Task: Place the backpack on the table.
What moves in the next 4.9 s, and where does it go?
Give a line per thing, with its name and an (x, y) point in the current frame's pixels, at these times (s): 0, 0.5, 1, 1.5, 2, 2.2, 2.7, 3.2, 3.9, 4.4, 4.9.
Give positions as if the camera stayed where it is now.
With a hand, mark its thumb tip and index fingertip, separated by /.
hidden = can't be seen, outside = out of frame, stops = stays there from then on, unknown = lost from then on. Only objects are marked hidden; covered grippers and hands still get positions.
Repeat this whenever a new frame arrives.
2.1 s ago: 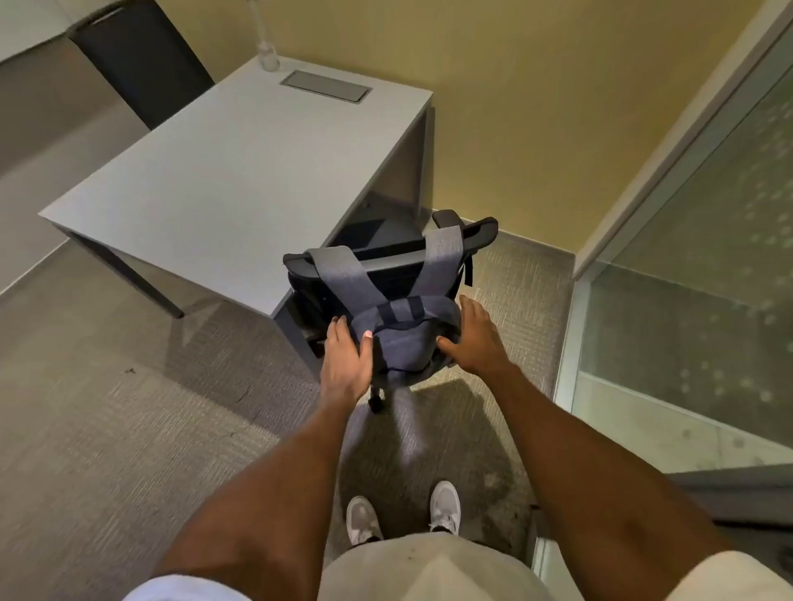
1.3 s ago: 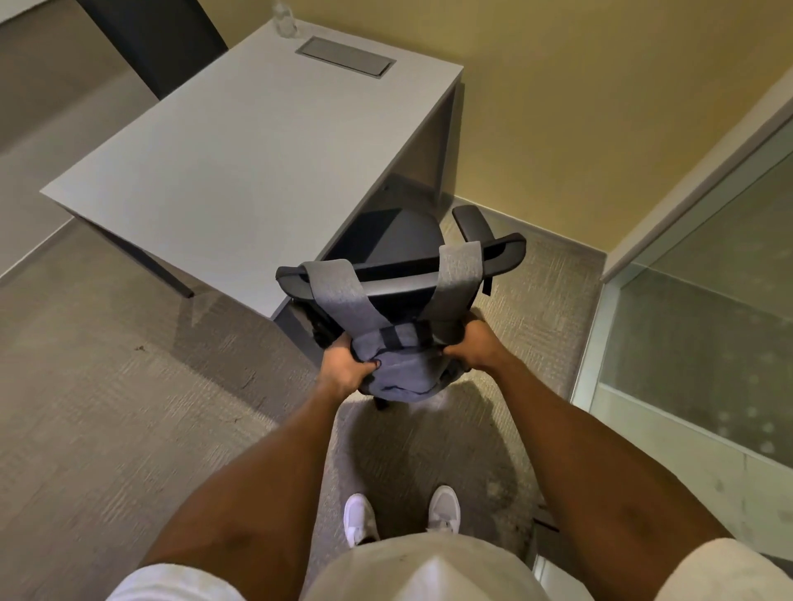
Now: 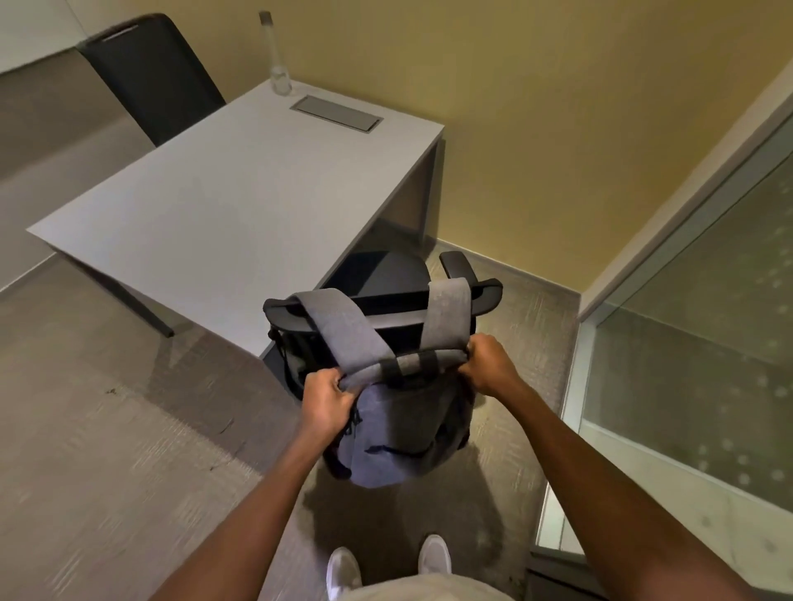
gray backpack: (396, 411) (388, 408) (398, 396) (421, 434) (375, 466) (349, 469) (311, 486) (375, 493) (598, 372) (644, 220) (579, 129)
left hand: (365, 380)/(362, 388) (362, 369)/(359, 378) (380, 355)/(371, 373) (392, 389)/(388, 402) (359, 421)/(361, 430) (342, 420)/(344, 428) (302, 441)/(299, 460) (364, 434)/(372, 429) (564, 326)/(571, 333) (631, 174)/(632, 175) (558, 91)/(556, 95)
right hand: (459, 367)/(465, 363) (458, 286)/(439, 293) (489, 269)/(481, 276) (496, 356)/(492, 362) (383, 307)/(384, 305) (344, 307)/(353, 296) (289, 369)/(289, 360) (485, 465)/(486, 438) (660, 346)/(653, 326) (705, 189)/(701, 172) (622, 110)/(608, 96)

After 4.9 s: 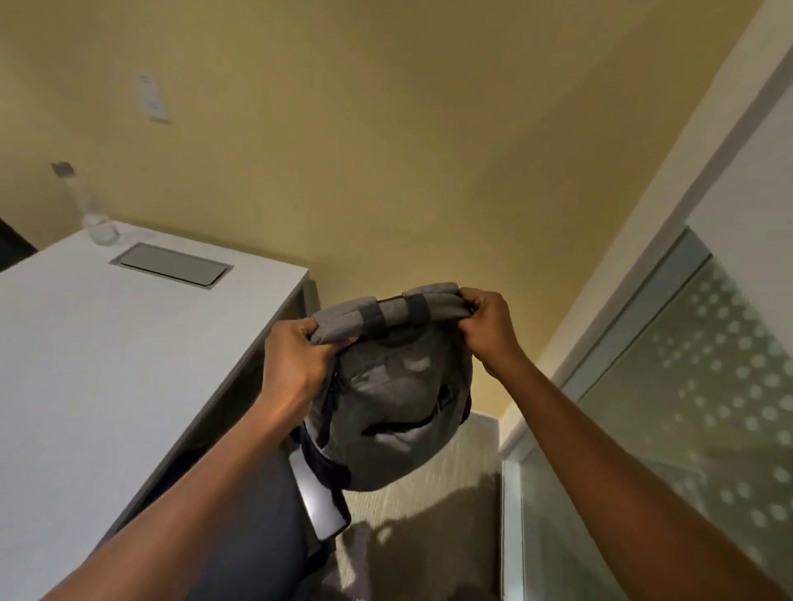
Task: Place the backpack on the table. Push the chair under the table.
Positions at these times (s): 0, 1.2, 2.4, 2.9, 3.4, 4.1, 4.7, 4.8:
gray backpack: (390, 390) (246, 232) (252, 224) (254, 216) (252, 224) stops
left hand: (357, 330)/(354, 336) (183, 163)/(195, 169) (263, 233)/(229, 230) (264, 236)/(235, 231) (263, 304)/(236, 292) (162, 496)/(145, 455) outside outside
right hand: (460, 321)/(441, 303) (280, 192)/(275, 183) (281, 179)/(288, 168) (288, 196)/(294, 179) (298, 279)/(308, 253) (175, 492)/(192, 428) outside outside

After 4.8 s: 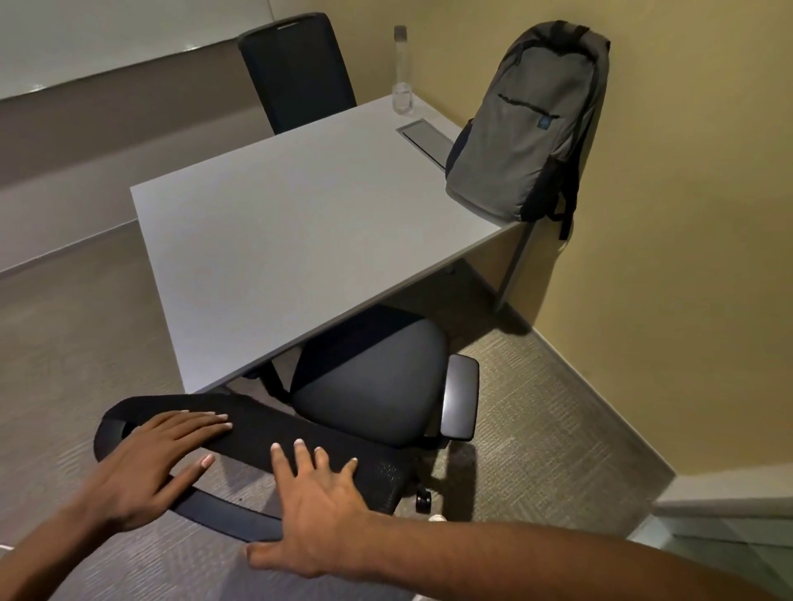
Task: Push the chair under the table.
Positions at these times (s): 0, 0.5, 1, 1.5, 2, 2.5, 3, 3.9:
black office chair: (332, 431) (339, 421) (377, 384) (413, 356) (428, 327) (426, 303) (430, 288) (423, 292)
left hand: (207, 451)/(227, 423) (255, 447)/(260, 429) (362, 375)/(357, 386) (388, 339)/(377, 381) (407, 295)/(398, 337) (394, 260)/(387, 299) (403, 241)/(396, 278) (390, 247)/(377, 267)
right hand: (248, 556)/(274, 444) (314, 525)/(323, 431) (408, 360)/(422, 370) (461, 306)/(475, 327) (470, 264)/(475, 279) (458, 238)/(475, 254) (460, 218)/(472, 233) (444, 232)/(437, 212)

